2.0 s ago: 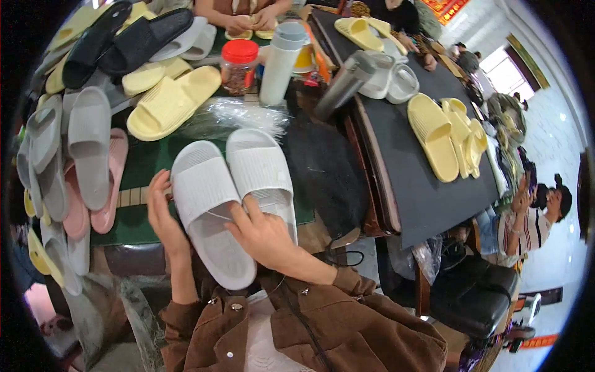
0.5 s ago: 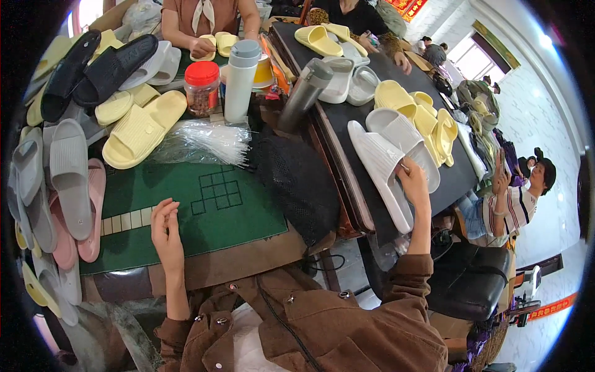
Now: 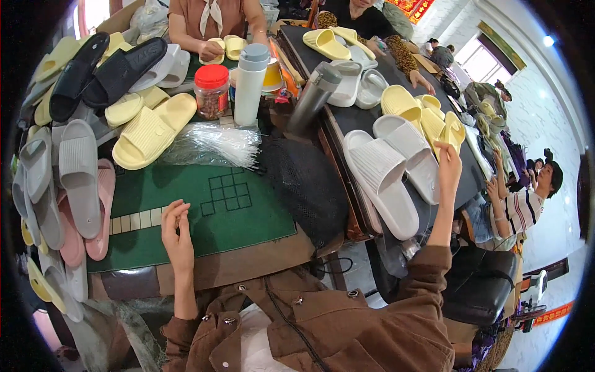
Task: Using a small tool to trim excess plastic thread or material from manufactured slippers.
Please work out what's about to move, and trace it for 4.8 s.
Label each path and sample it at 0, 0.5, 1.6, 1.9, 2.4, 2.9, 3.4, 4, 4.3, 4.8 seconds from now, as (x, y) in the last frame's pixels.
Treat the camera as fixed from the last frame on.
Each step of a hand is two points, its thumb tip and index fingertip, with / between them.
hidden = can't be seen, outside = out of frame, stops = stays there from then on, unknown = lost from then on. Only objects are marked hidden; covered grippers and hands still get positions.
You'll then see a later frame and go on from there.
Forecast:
yellow ribbed slipper: (403, 107) (403, 107) (469, 99) (362, 158) (218, 242) (214, 230) (218, 233) (210, 237) (212, 244) (210, 244)
yellow ribbed slipper with size sticker: hidden hidden hidden (451, 114) (261, 204) (250, 204) (250, 211) (252, 228) (253, 229) (259, 234)
left hand: (183, 214)/(187, 206) (186, 216)/(189, 208) (191, 214)/(196, 206) (191, 214)/(196, 206) (194, 224)/(183, 209) (172, 216)/(166, 200) (186, 216)/(173, 199) (193, 198)/(190, 185) (214, 203)/(205, 189) (242, 220)/(228, 202)
right hand: (441, 151)/(436, 145) (437, 133)/(432, 126) (485, 117)/(489, 114) (438, 169)/(452, 149) (249, 223)/(242, 200) (241, 217)/(233, 199) (270, 204)/(271, 189) (276, 213)/(274, 201) (317, 185)/(312, 159) (327, 111)/(322, 86)

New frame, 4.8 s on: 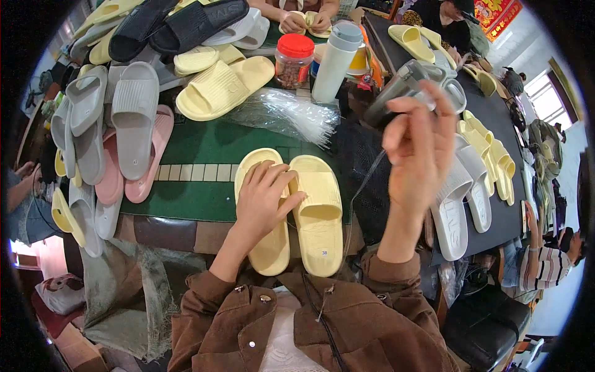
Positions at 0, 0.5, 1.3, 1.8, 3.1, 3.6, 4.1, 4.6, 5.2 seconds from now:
thin clear plastic loop fastener: (370, 173) (378, 62) hidden hidden (327, 183) (372, 200) (368, 210) (350, 242) (298, 271)
left hand: (303, 196)/(293, 174) (303, 193)/(292, 174) (301, 193)/(291, 174) (301, 193)/(292, 174) (285, 187)/(285, 167) (273, 183)/(278, 172) (258, 179)/(264, 167) (258, 250)/(272, 238) (256, 248)/(263, 232)
right hand: (429, 112)/(426, 85) (391, 77)/(388, 60) (324, 137)/(322, 134) (322, 122)/(318, 121) (314, 188)/(305, 186) (369, 204)/(358, 207) (376, 199)/(369, 198) (370, 214)/(367, 197) (332, 232)/(328, 228)

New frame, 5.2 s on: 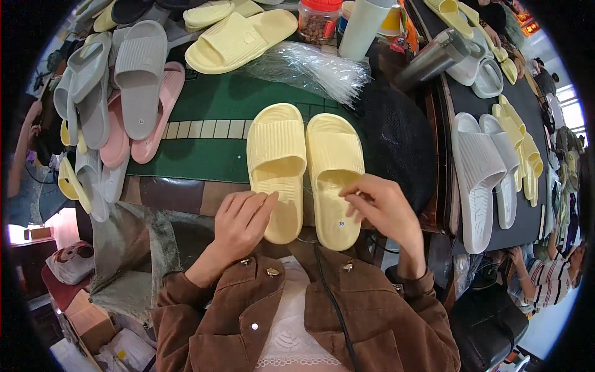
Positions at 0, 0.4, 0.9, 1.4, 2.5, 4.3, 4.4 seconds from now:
thin clear plastic loop fastener: (309, 242) (305, 189) (308, 110) (308, 104) stops
left hand: (264, 212)/(273, 195) (274, 199)/(279, 168) (321, 196)/(294, 158) (322, 182)/(299, 167) (322, 176)/(301, 168) (302, 107)/(303, 99) (303, 108)/(304, 100)
right hand: (350, 201)/(346, 197) (319, 193)/(327, 172) (312, 172)/(318, 180) (314, 183)/(320, 178) (320, 100)/(318, 82) (316, 106)/(311, 101) (317, 106)/(312, 100)

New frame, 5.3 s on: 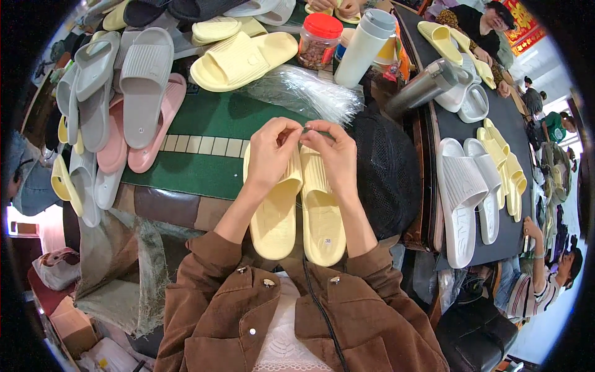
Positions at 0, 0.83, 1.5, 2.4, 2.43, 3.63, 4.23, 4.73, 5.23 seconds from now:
right hand: (311, 133)/(309, 126) (312, 134)/(307, 128) (309, 135)/(306, 130) (312, 135)/(306, 127) (311, 135)/(306, 127) (302, 136)/(300, 133) (301, 137)/(301, 135) (304, 136)/(303, 132) (307, 136)/(306, 131)

